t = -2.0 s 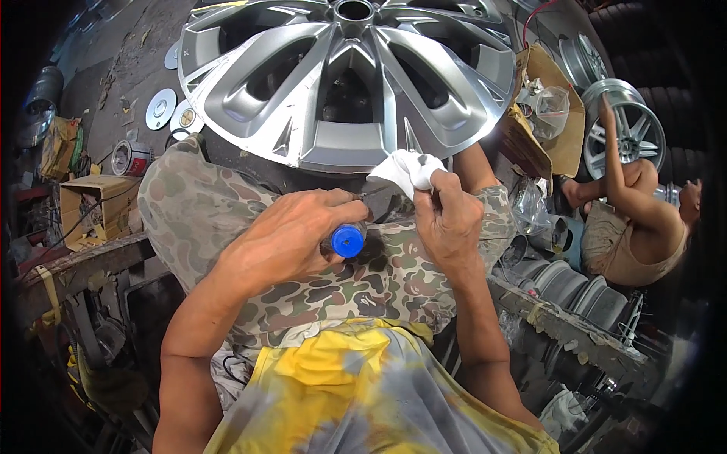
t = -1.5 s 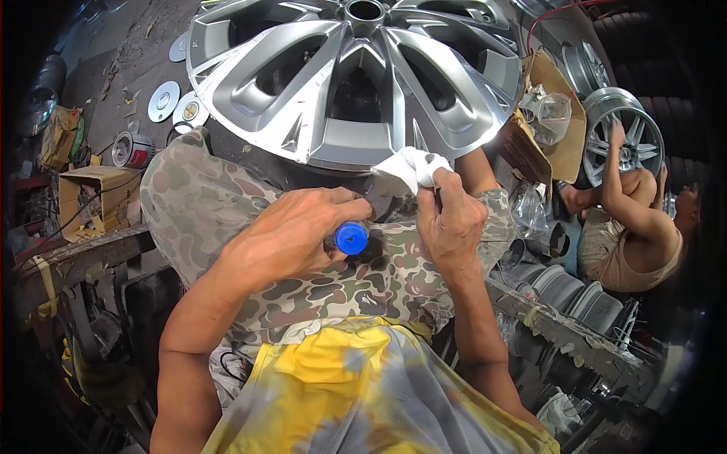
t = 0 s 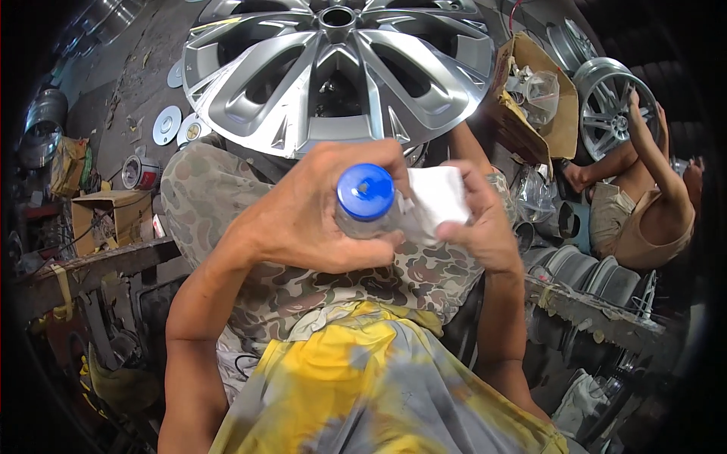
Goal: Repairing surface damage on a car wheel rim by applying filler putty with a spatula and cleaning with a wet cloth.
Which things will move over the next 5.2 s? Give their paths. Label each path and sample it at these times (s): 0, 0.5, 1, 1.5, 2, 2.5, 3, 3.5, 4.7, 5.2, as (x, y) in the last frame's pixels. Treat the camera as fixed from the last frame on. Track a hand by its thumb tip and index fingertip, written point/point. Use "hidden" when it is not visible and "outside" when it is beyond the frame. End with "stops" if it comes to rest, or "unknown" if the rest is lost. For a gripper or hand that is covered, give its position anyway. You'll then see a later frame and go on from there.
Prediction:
clear plastic bottle with blue cap: (365, 207) (328, 138) (365, 202) (313, 192) (286, 192) (361, 204) (333, 219) stops
white cloth: (435, 201) (415, 196) (455, 241) (421, 236) (417, 234) (426, 232) (400, 181) (379, 169) (370, 166) (379, 169)
left hand: (388, 246)/(390, 201) (371, 182)/(361, 135) (359, 220)/(362, 181) (342, 223)/(348, 180) (333, 217)/(329, 187) (369, 227)/(375, 189) (352, 251)/(364, 225) (350, 252)/(362, 233) (352, 248)/(358, 234) (357, 243)/(363, 234)
right hand: (432, 213)/(434, 174) (439, 234)/(426, 214) (477, 235)/(466, 201) (416, 244)/(411, 217) (401, 243)/(394, 223) (426, 228)/(412, 211) (403, 197)/(398, 175) (390, 197)/(385, 170) (394, 185)/(372, 162) (397, 187)/(378, 165)

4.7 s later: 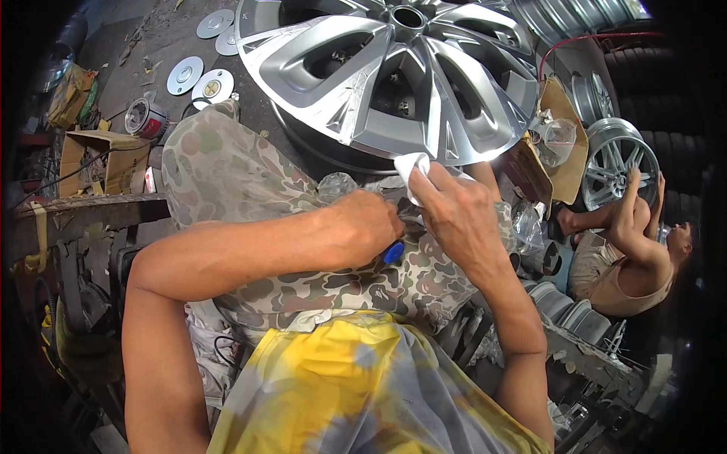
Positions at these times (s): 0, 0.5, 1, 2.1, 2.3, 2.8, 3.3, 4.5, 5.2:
white cloth: (412, 173) (419, 177) (402, 169) (390, 170) (422, 186) (462, 218) (430, 181) (373, 165) (448, 185)
left hand: (368, 247)/(376, 234) (374, 243)/(380, 235) (375, 246)/(384, 236) (359, 255)/(378, 237) (359, 253)/(376, 238) (364, 252)/(373, 237) (358, 250)/(370, 238) (356, 252)/(372, 246) (351, 262)/(371, 245)
right hand: (429, 196)/(417, 170) (431, 198)/(421, 173) (421, 194)/(412, 172) (403, 194)/(395, 169) (424, 199)/(419, 178) (463, 227)/(468, 207) (431, 201)/(434, 183) (383, 198)/(391, 196) (451, 202)/(463, 207)

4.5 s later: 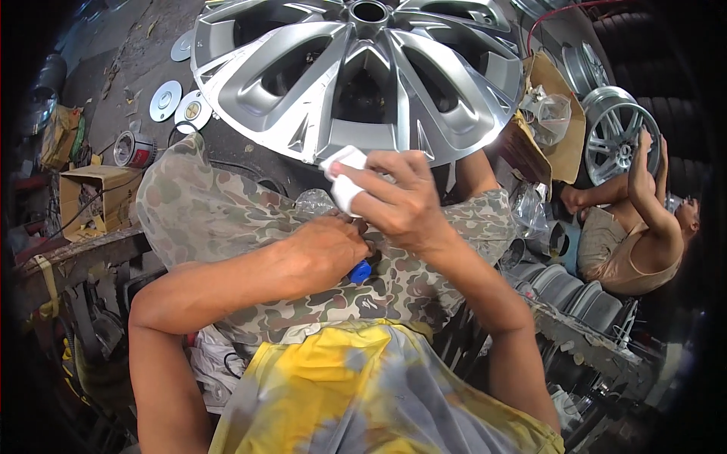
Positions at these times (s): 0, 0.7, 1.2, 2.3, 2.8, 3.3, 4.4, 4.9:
white cloth: (345, 176) (431, 186) (425, 188) (442, 181) (441, 181) (440, 183) (458, 172) (468, 167)
right hand: (360, 209)/(368, 206) (435, 204)/(448, 208) (428, 205)/(438, 206) (437, 194)/(443, 177) (436, 194)/(444, 173) (434, 196)/(442, 179) (439, 162)/(459, 153) (450, 153)/(462, 155)

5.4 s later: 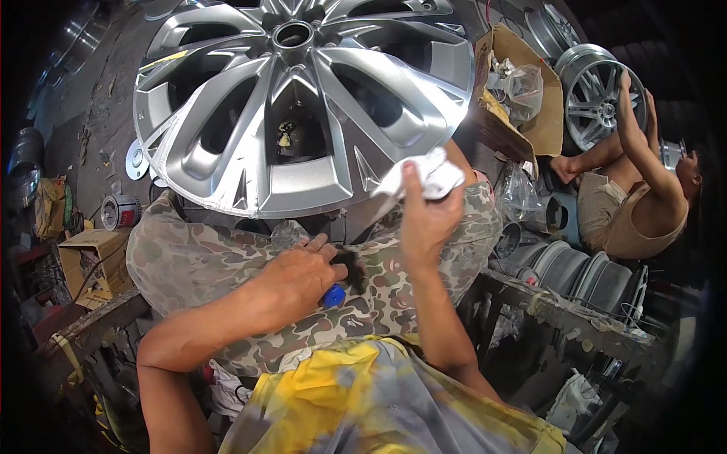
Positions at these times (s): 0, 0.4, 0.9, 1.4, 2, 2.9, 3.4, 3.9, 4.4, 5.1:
clear plastic bottle with blue cap: (307, 258) (306, 258) (308, 257) (307, 251) (338, 255) (498, 305) (439, 287) (443, 299) (453, 308) hidden
white cloth: (423, 177) (433, 170) (428, 166) (462, 184) (382, 191) stops
left hand: (328, 296)/(336, 275) (325, 293)/(333, 272) (328, 295)/(336, 271) (324, 288)/(337, 264) (351, 273)/(354, 239) (490, 313)/(506, 289) (446, 302)/(451, 285) (434, 312)/(444, 296) (400, 312)/(402, 290) (251, 221)/(241, 205)
right hand: (407, 165)/(423, 162) (416, 164)/(431, 153) (398, 162)/(409, 157) (473, 182)/(484, 177) (486, 256)/(486, 264) (456, 293)/(483, 276) (429, 291)/(440, 291) (455, 310)/(469, 304) (467, 311)/(468, 312) (439, 310)/(434, 314)

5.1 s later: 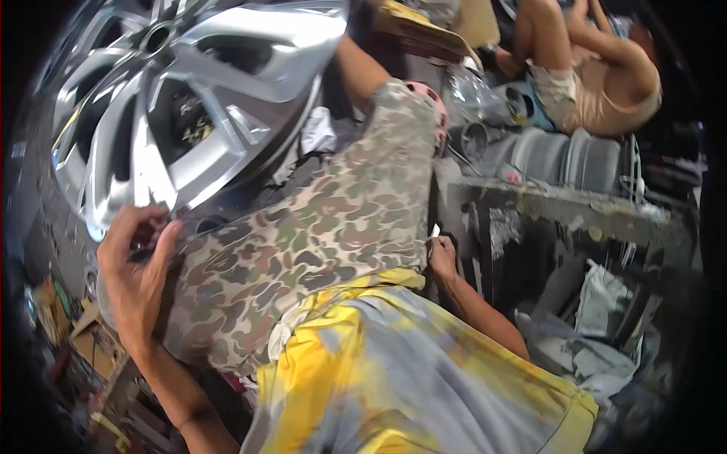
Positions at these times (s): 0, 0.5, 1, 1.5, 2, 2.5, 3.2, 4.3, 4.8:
strip of masking tape: hidden hidden hidden hidden hidden hidden (158, 191) (151, 192) (133, 190)
small yellow card: hidden (400, 234) (393, 207) (413, 222) (413, 222) hidden hidden hidden hidden
left hand: (175, 226)/(161, 216) (304, 234)/(296, 217) (318, 235)/(309, 220) (312, 241)/(303, 226) (302, 241)/(291, 227) (208, 236)/(185, 231) (174, 221)/(155, 219) (144, 216)/(137, 214) (120, 210)/(120, 212)
right hand: (432, 237)/(428, 242) (401, 245)/(413, 239) (385, 235)/(387, 217) (436, 254)/(450, 243) (437, 254)/(452, 245) (439, 237)/(436, 243) (415, 212)/(428, 219) stops

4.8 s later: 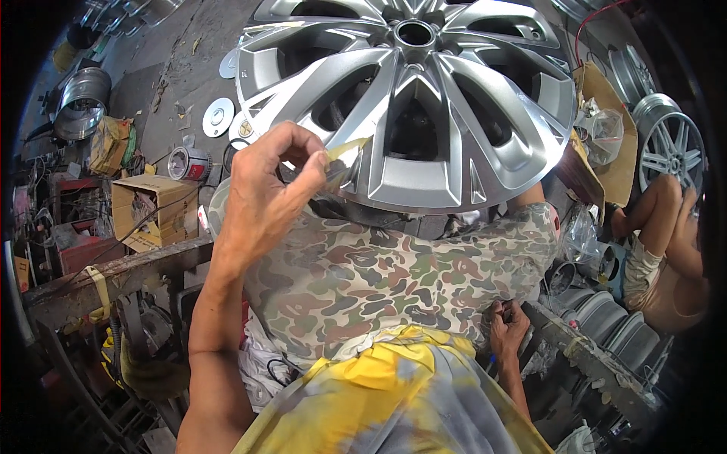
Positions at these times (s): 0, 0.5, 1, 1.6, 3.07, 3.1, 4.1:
silver alloy wheel rim: (411, 79) (411, 79) (412, 65) (408, 70) (407, 64) stops
strip of masking tape: (344, 149) (202, 95) hidden hidden hidden hidden hidden
left hand: (318, 153)/(312, 153) (203, 54)/(203, 67) (271, 4)/outside outside (240, 256)/(221, 216) (245, 263)/(226, 225) (240, 276)/(236, 252)
right hand: (499, 304)/(502, 316) (503, 297)/(504, 312) (562, 171)/(543, 159) (554, 168)/(537, 151) (528, 194)/(512, 188) (528, 195)/(511, 189) (514, 201)/(501, 198)

